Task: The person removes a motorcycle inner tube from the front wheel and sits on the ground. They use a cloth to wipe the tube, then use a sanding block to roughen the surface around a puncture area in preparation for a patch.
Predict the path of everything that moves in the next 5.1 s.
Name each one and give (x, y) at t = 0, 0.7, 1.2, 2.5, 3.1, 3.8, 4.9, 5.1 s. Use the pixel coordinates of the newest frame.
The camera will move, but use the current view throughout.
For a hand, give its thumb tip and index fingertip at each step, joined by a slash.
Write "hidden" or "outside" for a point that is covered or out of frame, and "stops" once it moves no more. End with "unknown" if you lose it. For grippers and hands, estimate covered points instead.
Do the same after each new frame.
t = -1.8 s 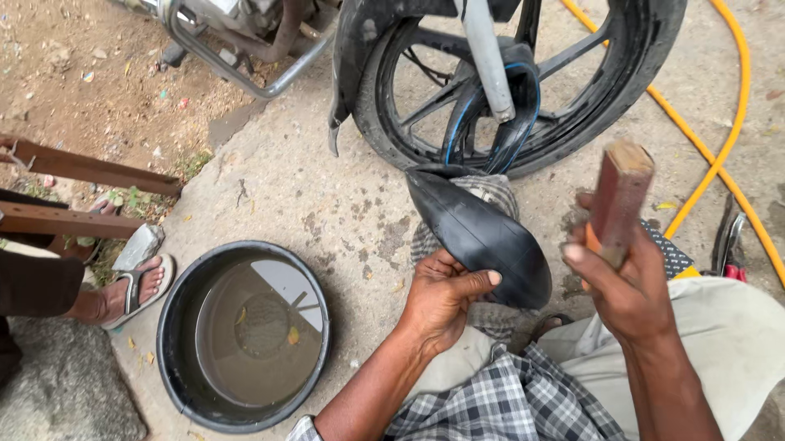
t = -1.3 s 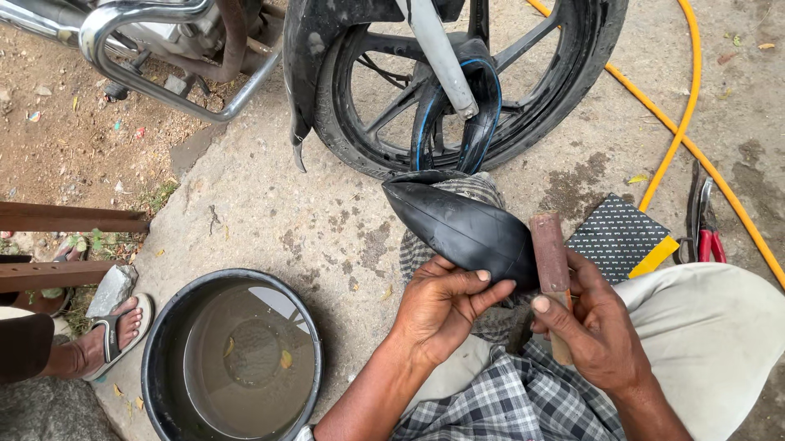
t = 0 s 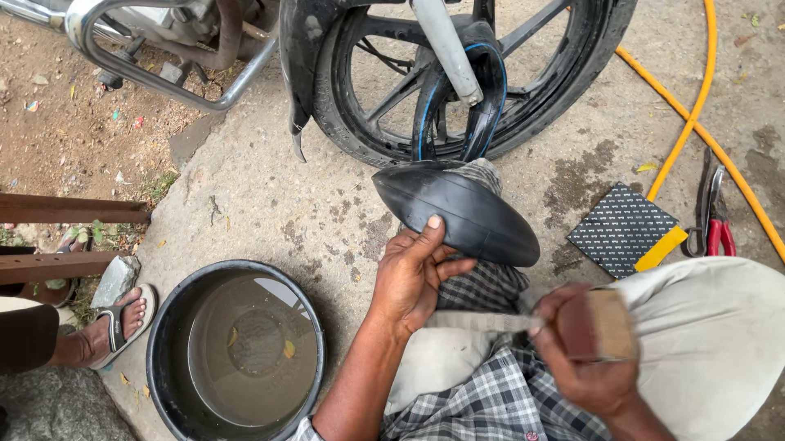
black rubber inner tube: (460, 214) (435, 210) (456, 228) (437, 214) (439, 208) (450, 223) (437, 219) (438, 216)
wooden sanding block: (595, 326) (479, 282) (601, 303) (527, 191) (509, 277) (576, 192) (528, 201) (512, 277)
checkered cloth: (478, 284) (444, 290) (405, 262) stops
left hand: (430, 219)/(447, 234) (420, 223)/(432, 240) (442, 244)/(475, 252) (476, 238)/(493, 229) (475, 231)/(494, 224) (470, 239)/(489, 235) (475, 246)/(493, 248) (475, 240)/(494, 242)
right hand: (525, 317)/(543, 283) (468, 277)/(497, 248) (574, 331)/(574, 283) (508, 235)/(533, 179) (509, 273)/(539, 220) (545, 229)/(582, 181) (509, 253)/(536, 205) (502, 269)/(531, 217)

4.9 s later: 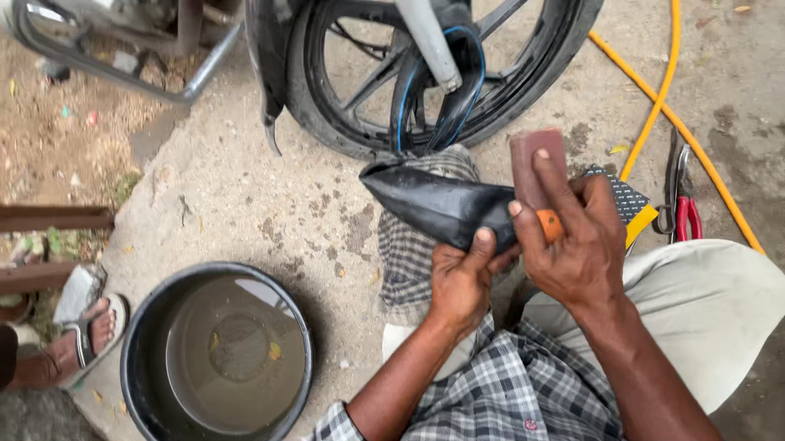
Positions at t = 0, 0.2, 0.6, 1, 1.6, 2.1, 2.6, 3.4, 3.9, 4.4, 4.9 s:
wooden sanding block: (540, 184) (529, 260) (523, 264) (573, 223) (545, 233) (546, 156) (573, 200) (556, 183) (548, 241) (526, 264) (520, 196)
left hand: (484, 232)/(502, 232) (484, 225)/(502, 226) (480, 234)/(499, 229) (489, 235)/(504, 225) (514, 242)/(516, 227) (509, 243)/(513, 239) (507, 249)/(509, 239) (506, 245)/(511, 243) (494, 255)/(496, 254) (496, 267)/(498, 259) (500, 261)/(505, 255)
right hand: (521, 236)/(548, 187) (518, 253)/(548, 199) (503, 268)/(524, 217) (559, 230)/(590, 183) (529, 255)/(550, 203) (537, 216)/(556, 166) (555, 225)/(581, 182) (540, 221)/(563, 172) (526, 244)/(546, 196) (516, 279)/(529, 233) (523, 234)/(537, 189)

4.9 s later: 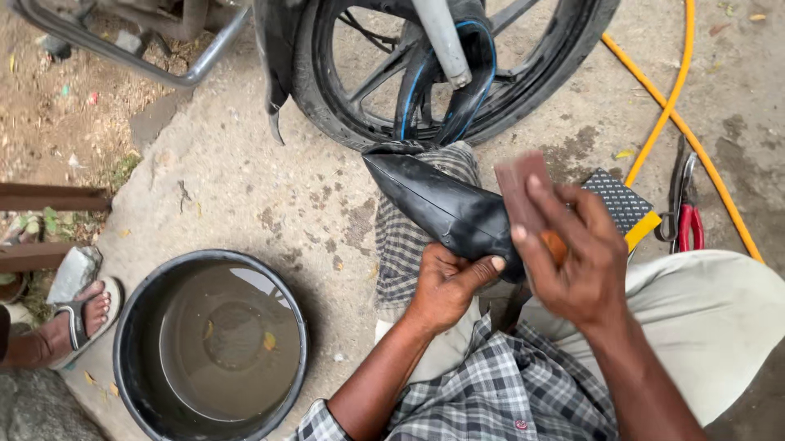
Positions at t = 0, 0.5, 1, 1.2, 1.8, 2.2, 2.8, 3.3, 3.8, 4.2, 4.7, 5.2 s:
black rubber inner tube: (442, 206) (457, 218) (459, 215) (450, 205) (448, 210) (444, 210) (442, 206) (452, 222) (447, 204) (434, 208) (433, 211) (440, 209)
wooden sanding block: (529, 205) (575, 186) (568, 259) (538, 214) (549, 260) (546, 254) (527, 197) (542, 181) (529, 271) (516, 269) (506, 220) (496, 169)
left hand: (503, 268)/(508, 263) (495, 269)/(497, 249) (504, 264)/(510, 258) (506, 266)/(513, 269) (505, 258)/(501, 277) (502, 255)/(500, 269) (501, 265)/(502, 277) (491, 270)/(497, 257) (498, 269)/(502, 259) (484, 267)/(487, 257) (482, 265)/(485, 255) (494, 273)/(497, 262)
right hand: (529, 244)/(547, 199) (556, 221)/(582, 176) (553, 268)/(578, 227) (543, 262)/(562, 221) (534, 257)/(559, 209) (533, 259)/(555, 215) (521, 233)/(539, 189) (539, 233)/(557, 191) (514, 283)/(529, 236) (506, 276)/(518, 233) (503, 248)/(511, 204) (503, 228)/(508, 185)

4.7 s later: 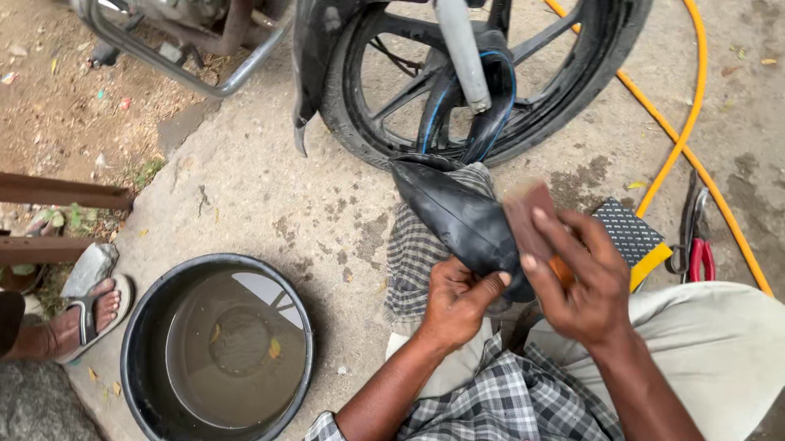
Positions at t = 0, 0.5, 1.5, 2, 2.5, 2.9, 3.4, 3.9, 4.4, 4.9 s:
black rubber inner tube: (459, 218) (466, 217) (486, 232) (484, 227) (478, 218) (483, 231) (484, 218) (477, 218) (470, 210) (473, 222)
wooden sanding block: (536, 233) (530, 182) (591, 258) (571, 260) (563, 277) (595, 275) (565, 283) (558, 226) (543, 176) (581, 192)
left hand: (502, 276)/(506, 266) (514, 285)/(518, 274) (518, 291)/(521, 277) (522, 293)/(528, 285) (515, 285)/(518, 271) (516, 292)/(523, 277) (519, 288)/(526, 282) (517, 289)/(527, 282) (517, 282)/(525, 273) (511, 275)/(516, 268)
right hand: (529, 260)/(543, 217) (530, 241)/(541, 199) (563, 264)/(588, 218) (546, 264)/(564, 220) (561, 309)/(580, 272) (582, 275)/(607, 237) (548, 290)/(567, 254) (549, 252)/(566, 214) (534, 234)/(546, 199) (566, 229)/(583, 188)

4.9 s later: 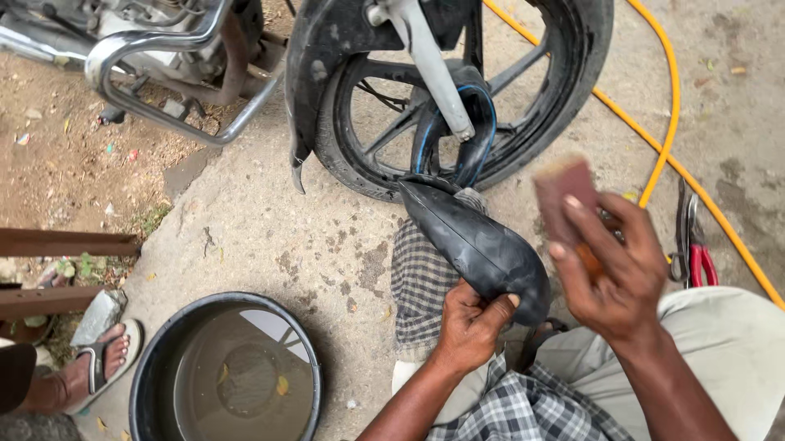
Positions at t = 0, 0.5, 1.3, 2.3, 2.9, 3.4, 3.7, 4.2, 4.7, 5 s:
black rubber inner tube: (471, 243) (471, 242) (486, 259) (481, 233) (479, 248) (480, 225) (485, 270) (519, 245) (670, 270) (621, 284)
wooden sanding block: (569, 212) (559, 278) (615, 257) (564, 221) (578, 298) (561, 360) (585, 339) (626, 281) outside (685, 252)
left hand: (509, 293)/(514, 286) (509, 303)/(517, 296) (510, 306)/(515, 272) (531, 302)/(536, 288) (513, 302)/(519, 286) (494, 256)/(489, 229) (498, 307)/(492, 292) (469, 281)/(483, 217) (610, 343)/(623, 286) (619, 369)/(628, 344)
right hand: (558, 247)/(571, 208) (540, 286)/(556, 244) (596, 248)/(624, 207) (555, 257)/(580, 211) (566, 295)/(592, 250) (577, 354)/(555, 309) (624, 335)/(573, 292) (653, 276)/(611, 236) outside (716, 269)/(671, 225)

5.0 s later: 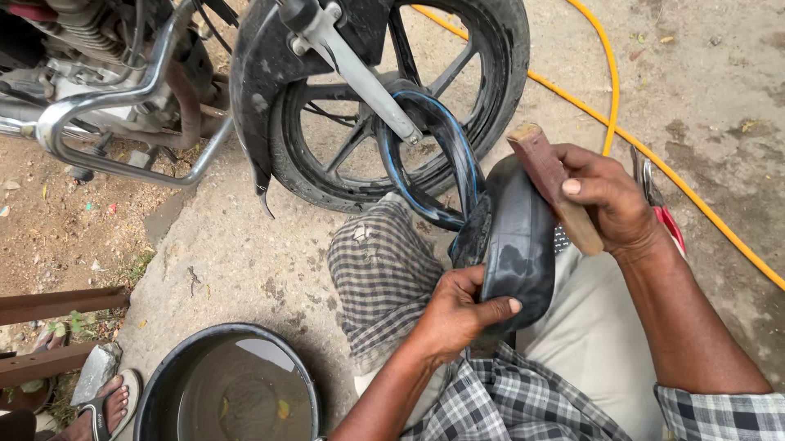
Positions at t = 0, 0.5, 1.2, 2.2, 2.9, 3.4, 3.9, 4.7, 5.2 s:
black rubber inner tube: (509, 233) (541, 252) (544, 219) (530, 208) (545, 225) (534, 227) (526, 210) (513, 218) (538, 235)
wooden sanding block: (554, 187) (606, 313) (597, 308) (582, 241) (594, 314) (594, 284) (582, 232) (565, 238) (594, 213)
left hand: (523, 308)/(528, 283) (552, 332)/(553, 323) (560, 300)/(561, 289) (558, 300)/(561, 292) (562, 313)/(568, 298) (557, 314)/(566, 297) (558, 308)/(567, 292) (553, 309)/(564, 280) (552, 306)/(559, 276)
right hand: (576, 194)/(542, 168) (606, 340)/(641, 296) (588, 304)/(609, 264) (576, 282)/(589, 246) (583, 318)/(603, 284) (584, 303)/(597, 269) (580, 285)/(596, 252) (566, 273)/(576, 240) (578, 234)/(596, 195)

